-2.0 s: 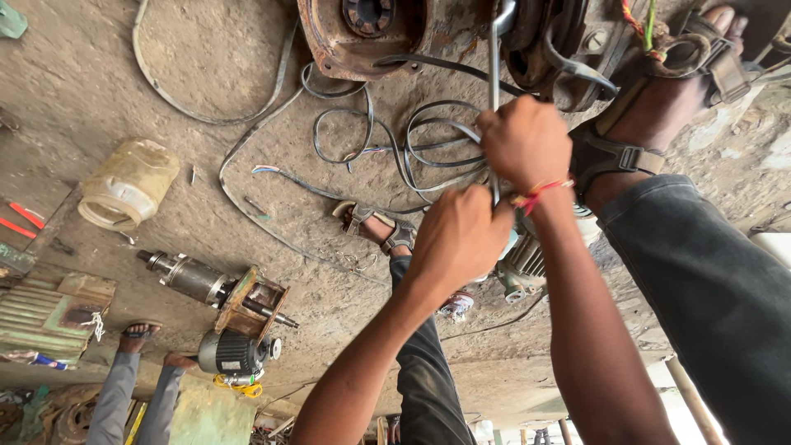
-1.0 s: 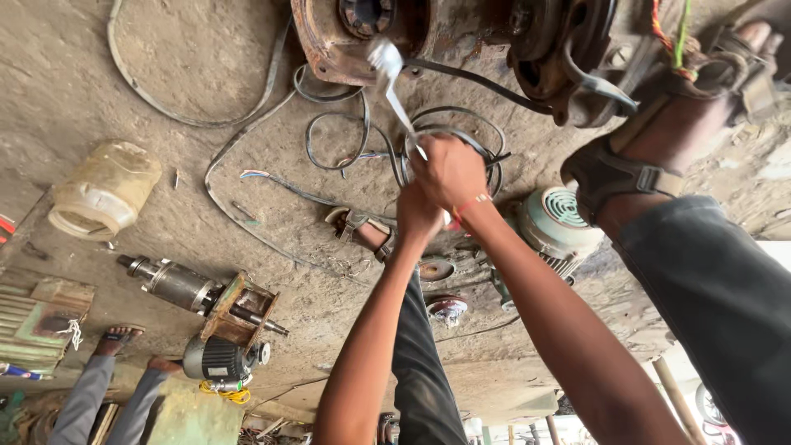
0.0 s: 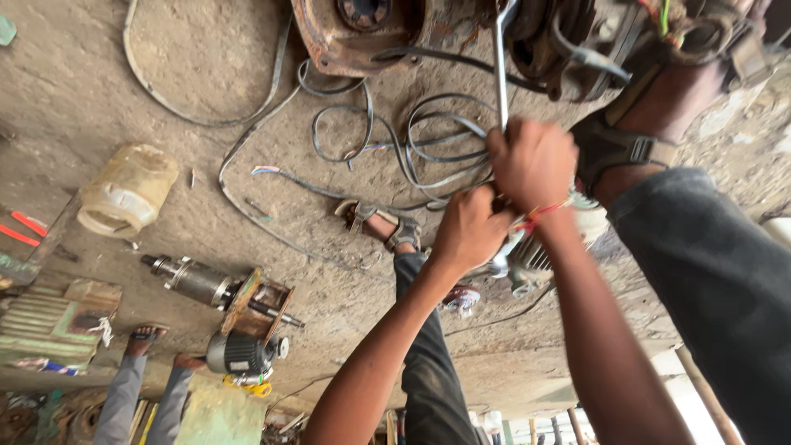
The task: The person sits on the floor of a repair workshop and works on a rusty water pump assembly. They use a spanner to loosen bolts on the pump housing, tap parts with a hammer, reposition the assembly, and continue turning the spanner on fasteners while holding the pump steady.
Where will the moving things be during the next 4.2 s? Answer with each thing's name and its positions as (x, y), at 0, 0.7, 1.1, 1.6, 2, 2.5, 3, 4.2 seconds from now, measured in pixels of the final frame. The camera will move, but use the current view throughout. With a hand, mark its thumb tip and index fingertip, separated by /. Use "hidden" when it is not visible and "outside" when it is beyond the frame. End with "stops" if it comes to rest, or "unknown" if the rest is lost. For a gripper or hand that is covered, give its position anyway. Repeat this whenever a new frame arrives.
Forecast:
long silver ring spanner: (503, 130) (434, 111) (487, 125) (501, 131) (482, 112) (425, 114) (496, 129) (457, 82)
left hand: (510, 207)/(494, 208) (465, 142)/(453, 145) (501, 195)/(491, 196) (524, 178)/(505, 209) (470, 191)/(464, 177) (466, 127)/(430, 115) (515, 194)/(502, 216) (459, 104)/(450, 86)
right hand: (493, 129)/(510, 143) (432, 123)/(444, 125) (477, 110)/(495, 132) (489, 97)/(493, 103) (465, 112)/(484, 135) (426, 123)/(447, 126) (488, 120)/(508, 136) (441, 88)/(461, 94)

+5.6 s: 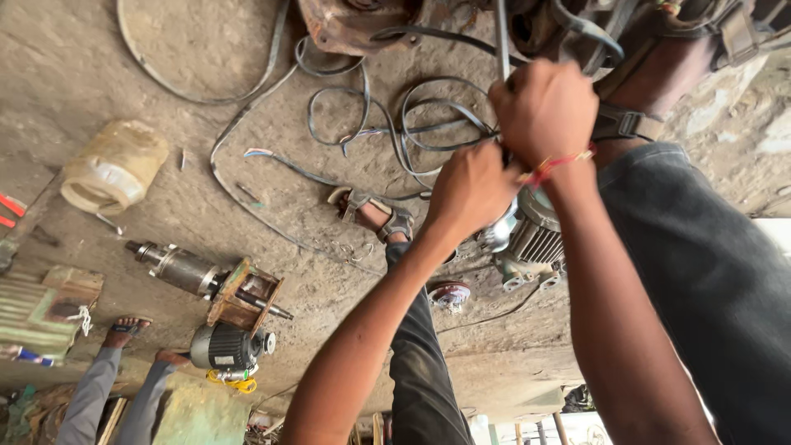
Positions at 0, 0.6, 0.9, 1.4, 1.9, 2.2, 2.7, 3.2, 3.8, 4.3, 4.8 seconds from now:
long silver ring spanner: (506, 99) (458, 61) (449, 81) (480, 101) (484, 93) (490, 100) (449, 69) (479, 101) (461, 75) (423, 88) (480, 103)
left hand: (519, 173)/(491, 177) (459, 81)/(438, 89) (445, 108)/(431, 112) (487, 158)/(472, 171) (488, 153)/(472, 167) (494, 161)/(476, 182) (459, 70)/(445, 76) (486, 157)/(465, 174) (459, 95)/(448, 91) (466, 131)/(457, 124) (492, 170)/(471, 183)
right hand: (497, 87)/(515, 99) (458, 39)/(472, 34) (424, 70)/(443, 85) (465, 46)/(475, 75) (487, 29)/(486, 55) (486, 37)/(498, 58) (442, 58)/(460, 56) (469, 80)/(487, 96) (448, 61)/(461, 69) (427, 93)/(435, 94) (471, 97)/(479, 117)

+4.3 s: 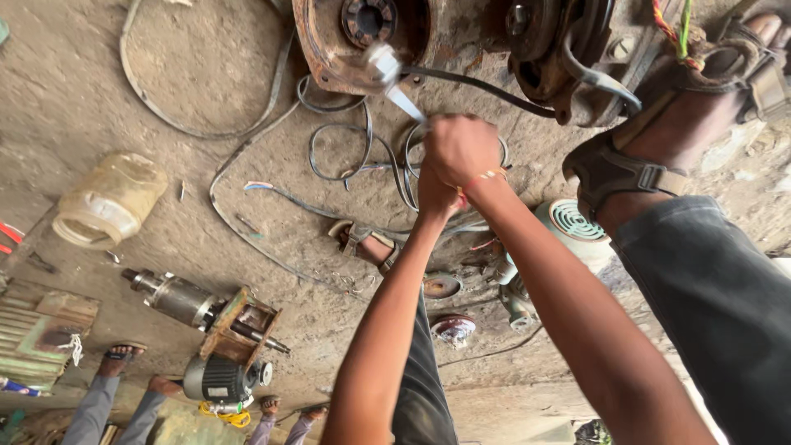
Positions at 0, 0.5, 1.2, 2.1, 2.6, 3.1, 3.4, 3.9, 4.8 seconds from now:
long silver ring spanner: (428, 126) (486, 144) (485, 151) (481, 151) (420, 129) (481, 149) (475, 152) (462, 112) (474, 145)
left hand: (471, 168)/(462, 161) (498, 212)/(476, 224) (498, 233)/(485, 234) (479, 208)/(470, 213) (458, 138)/(433, 113) (496, 204)/(479, 229) (480, 208)/(468, 238) (451, 144)/(440, 146) (480, 202)/(462, 213)
right hand: (432, 132)/(439, 132) (476, 138)/(485, 158) (478, 134)/(495, 156) (472, 143)/(487, 159) (416, 130)/(434, 127) (475, 111)/(494, 132) (477, 98)/(497, 117) (445, 106)/(464, 114) (469, 99)/(487, 110)

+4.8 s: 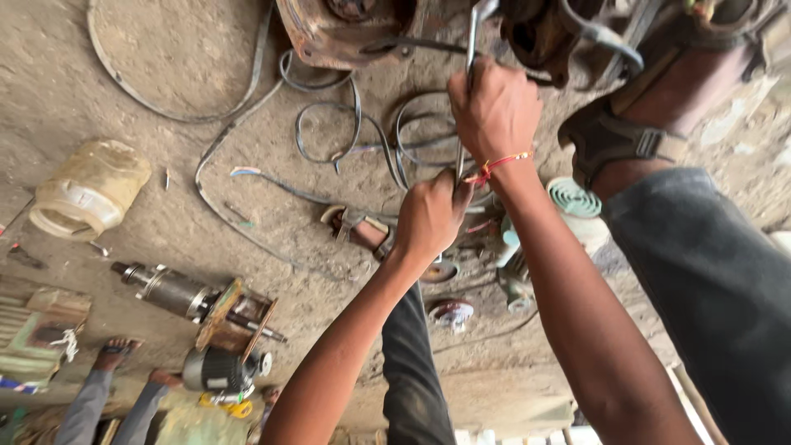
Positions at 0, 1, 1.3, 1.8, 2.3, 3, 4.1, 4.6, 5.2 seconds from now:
long silver ring spanner: (465, 121) (473, 116) (475, 131) (473, 134) (434, 89) (467, 132) (405, 75) (498, 82) (741, 98)
left hand: (473, 181)/(454, 193) (481, 190)/(471, 198) (482, 187)/(476, 193) (478, 195)/(461, 201) (437, 100)/(428, 105) (479, 186)/(458, 215) (418, 98)/(417, 108) outside outside
right hand: (459, 72)/(477, 84) (463, 73)/(479, 92) (475, 55)/(491, 83) (471, 70)/(490, 95) unknown

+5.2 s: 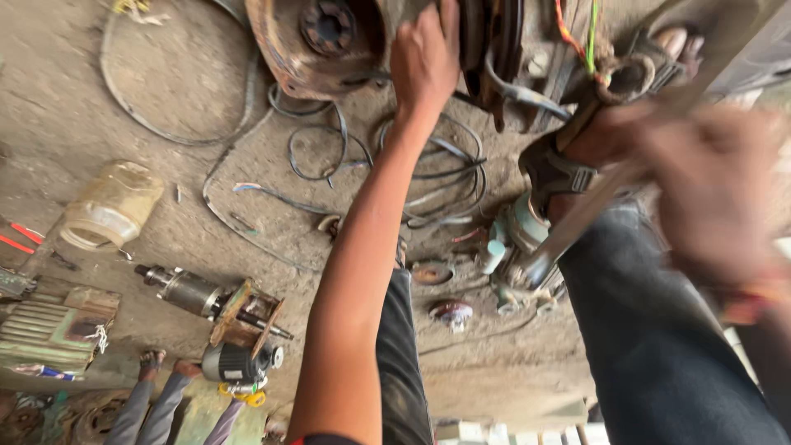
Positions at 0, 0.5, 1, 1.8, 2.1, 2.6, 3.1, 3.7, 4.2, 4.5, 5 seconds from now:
long silver ring spanner: (637, 161) (435, 169) (421, 176) (431, 168) (427, 72) (400, 107) (412, 155) (421, 161) (418, 90) (430, 82) (399, 116)
left hand: (444, 1)/(439, 22) (434, 50)/(415, 13) (419, 62)/(425, 45) (431, 68)/(427, 15) (417, 65)/(408, 28) (405, 51)/(395, 34) (442, 67)/(431, 25) (437, 70)/(433, 33) (423, 105)/(381, 66) (423, 65)/(414, 37) (417, 33)/(414, 77)
right hand: (612, 117)/(600, 158) (421, 161)/(445, 163) (412, 191)/(418, 209) (412, 197)/(447, 199) (428, 216)/(461, 202) (432, 203)/(461, 188) (435, 198)/(461, 185) (449, 189)/(463, 180) (472, 184)/(478, 176) (472, 182)/(477, 173) (471, 178)/(479, 166)

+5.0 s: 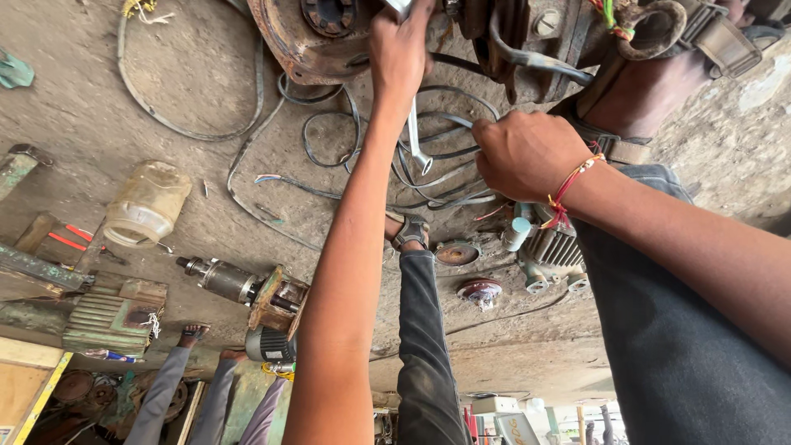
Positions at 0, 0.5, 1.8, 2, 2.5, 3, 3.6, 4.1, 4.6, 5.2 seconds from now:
long silver ring spanner: (410, 93) (413, 62) (450, 151) (435, 150) (440, 148) (442, 149) (432, 102) (435, 55) (431, 136) (442, 151)
left hand: (423, 1)/(423, 50) outside/(432, 8) (465, 45)/(448, 40) (423, 55)/(412, 35) (439, 46)/(437, 13) (445, 42)/(432, 10) (455, 55)/(397, 18) (441, 44)/(415, 22) (421, 37)/(408, 17) (442, 39)/(439, 42)
right hand: (487, 153)/(496, 140) (484, 150)/(499, 140) (444, 183)/(453, 190) (440, 204)/(445, 203) (434, 206)/(445, 218) (439, 209)/(463, 204) (464, 188)/(486, 171) (466, 182)/(484, 167) (469, 175)/(489, 163) (469, 175)/(485, 163)

